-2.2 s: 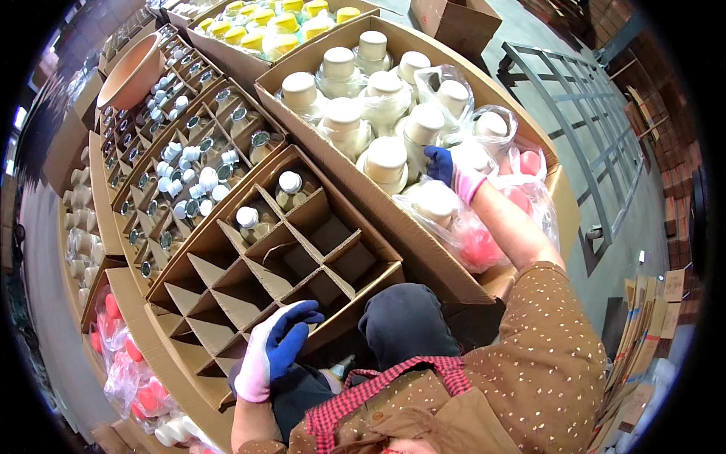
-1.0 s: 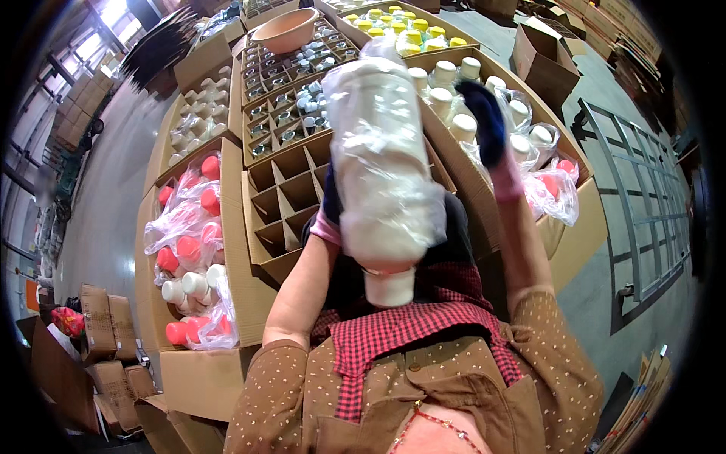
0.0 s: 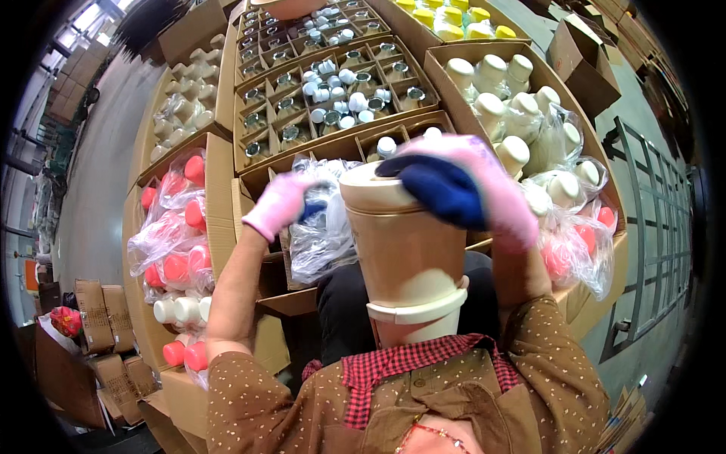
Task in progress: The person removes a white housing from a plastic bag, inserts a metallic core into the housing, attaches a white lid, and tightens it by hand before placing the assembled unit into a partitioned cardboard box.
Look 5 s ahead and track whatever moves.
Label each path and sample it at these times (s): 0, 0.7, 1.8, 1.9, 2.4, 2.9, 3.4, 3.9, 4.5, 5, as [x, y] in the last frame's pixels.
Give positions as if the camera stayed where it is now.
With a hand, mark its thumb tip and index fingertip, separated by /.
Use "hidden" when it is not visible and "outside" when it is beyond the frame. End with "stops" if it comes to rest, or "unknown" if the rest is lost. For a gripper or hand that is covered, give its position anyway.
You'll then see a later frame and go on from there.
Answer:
cream plastic thermos housing: [408, 261] [434, 247] [397, 259] stops
clear plastic bag: [321, 221] [319, 245] stops
cream round screw lid: [391, 187] [429, 172] [414, 162] [412, 162] [427, 165] [495, 163] [465, 151] [420, 98] [350, 63] [383, 134]
shiny silver vacuum liner: [383, 155] [383, 155] hidden hidden [397, 79] [389, 112] [387, 198] hidden hidden [397, 192]
left hand: [321, 195]/[323, 182] [313, 153]/[390, 116] [380, 150]/[381, 138] [380, 149]/[382, 138] [256, 88]/[272, 91] [327, 117]/[329, 84] [428, 179]/[395, 178] [363, 63]/[380, 37] [337, 116]/[254, 54] [343, 181]/[338, 112]
right hand: [415, 172]/[399, 156] [465, 157]/[437, 138] [421, 163]/[424, 155] [416, 168]/[420, 160] [437, 147]/[430, 133] [467, 139]/[434, 129] [475, 139]/[477, 106] [457, 77]/[471, 33] [402, 152]/[421, 81] [445, 114]/[436, 103]

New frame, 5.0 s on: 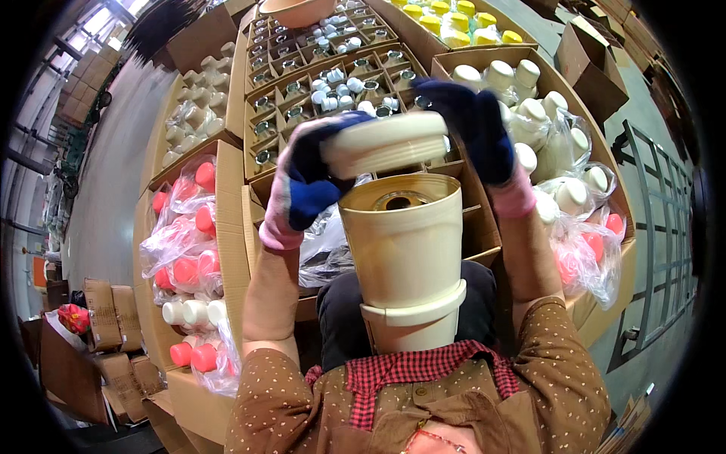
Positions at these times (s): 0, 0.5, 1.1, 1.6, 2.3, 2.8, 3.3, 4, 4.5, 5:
cream plastic thermos housing: [406, 267] [405, 275] [417, 269] [413, 279] [406, 279] [399, 288] [404, 292] [367, 293] [376, 285] [392, 291]
cream round screw lid: [386, 143] [395, 181] [410, 186] [402, 200] [382, 194] [365, 215] [368, 218] [339, 235] [344, 213] [369, 207]
left hand: [347, 189]/[342, 121] [336, 178]/[375, 162] [400, 183]/[401, 171] [359, 156]/[388, 165] [298, 140]/[341, 150] [296, 174]/[348, 182] [331, 150]/[379, 155] [379, 109]/[408, 150] [424, 126]/[439, 167] [287, 76]/[323, 71]
right hand: [447, 123]/[439, 112] [437, 150]/[404, 153] [454, 128]/[410, 157] [439, 184]/[408, 180] [422, 191]/[390, 157] [403, 189]/[385, 181] [391, 215]/[373, 195] [377, 240]/[355, 210] [403, 219]/[366, 204] [404, 245]/[384, 208]

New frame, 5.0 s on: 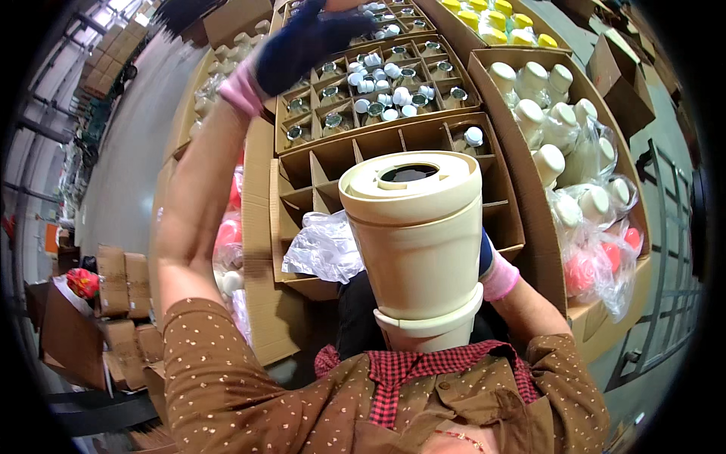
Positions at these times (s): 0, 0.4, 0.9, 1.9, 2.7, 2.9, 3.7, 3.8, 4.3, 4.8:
cream plastic thermos housing: [420, 272] [432, 266] [426, 266] [424, 260] [430, 254] [439, 256] [434, 259] [435, 260] [434, 258] [435, 266]
cream round screw lid: [410, 185] [424, 175] [423, 172] [413, 174] [421, 166] [451, 159] [433, 164] [438, 166] [443, 172] [432, 182]
left hand: [345, 47]/[378, 48] [311, 46]/[363, 61] [329, 143]/[341, 85] [366, 124]/[419, 161] [295, 135]/[299, 80] [400, 337]/[334, 89] [386, 161]/[409, 141] [402, 177]/[418, 149] [409, 160]/[420, 158] [367, 117]/[420, 158]
right hand: [440, 226]/[423, 188] [467, 219]/[458, 177] [532, 111]/[463, 109] [434, 163]/[443, 161] [495, 100]/[437, 116] [473, 101]/[430, 104] [471, 153]/[442, 133] [478, 160]/[447, 142] [485, 108]/[436, 143] [476, 163]/[447, 156]

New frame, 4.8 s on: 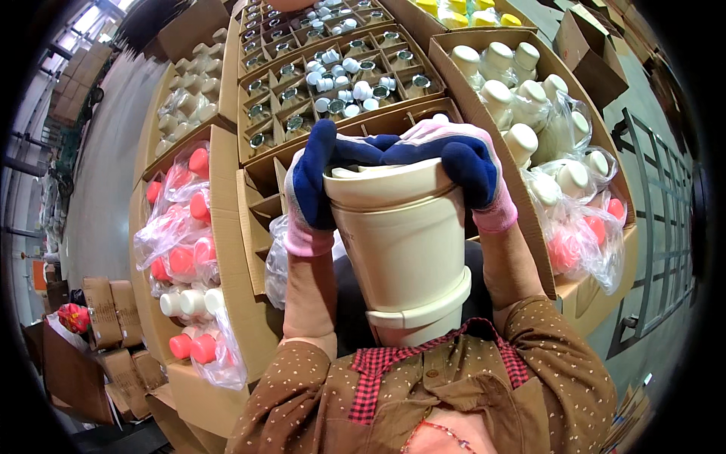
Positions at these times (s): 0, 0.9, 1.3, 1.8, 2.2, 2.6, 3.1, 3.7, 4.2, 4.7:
cream plastic thermos housing: [406, 267] [393, 274] [400, 271] [404, 271] [395, 268] [409, 264] [406, 271] [397, 272] [392, 290] [416, 255]
clear plastic bag: [280, 259] [280, 259] [280, 259] [280, 259] [280, 259] [280, 259] [280, 259] [280, 259] [280, 259] [313, 243]
cream round screw lid: [388, 182] [361, 184] [380, 178] [387, 183] [375, 178] [410, 165] [399, 176] [377, 183] [386, 193] [414, 165]
left hand: [313, 121]/[376, 155] [298, 115]/[359, 118] [307, 168]/[328, 146] [392, 177]/[390, 146] [323, 165]/[336, 161] [407, 153]/[416, 143] [355, 163]/[368, 154] [329, 159]/[351, 161] [461, 180]/[451, 147] [297, 277]/[264, 259]
right hand: [435, 154]/[402, 151] [359, 178]/[353, 132] [465, 85]/[397, 103] [463, 109]/[401, 134] [495, 81]/[456, 139] [458, 103]/[398, 132] [493, 95]/[418, 131] [488, 95]/[436, 147] [480, 95]/[415, 108] [435, 113]/[404, 103]

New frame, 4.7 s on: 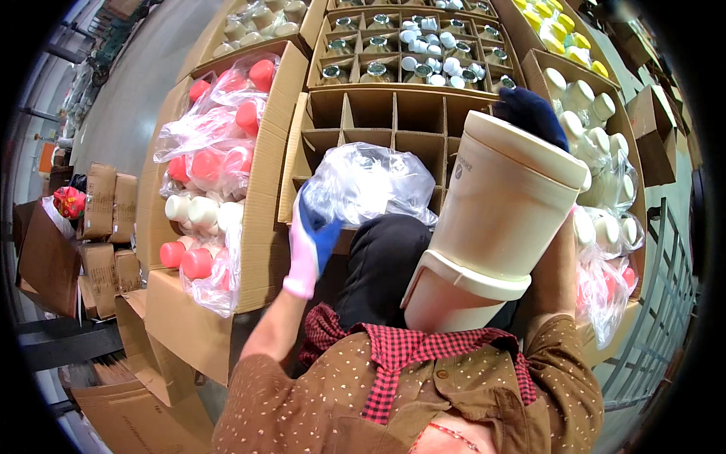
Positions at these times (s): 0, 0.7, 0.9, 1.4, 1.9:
clear plastic bag: [369, 187] [376, 134] [371, 135] [518, 117] [533, 163]
cream round screw lid: [528, 150] [521, 143] [521, 143] [521, 143] [528, 135]
left hand: [337, 215]/[309, 185] [295, 80]/[270, 60] [343, 155]/[334, 132] [425, 148]/[432, 96] [417, 245]/[444, 236]
right hand: [543, 118]/[517, 95] [463, 88]/[467, 76] [448, 106]/[434, 94] [577, 169]/[579, 126] [491, 311]/[494, 294]

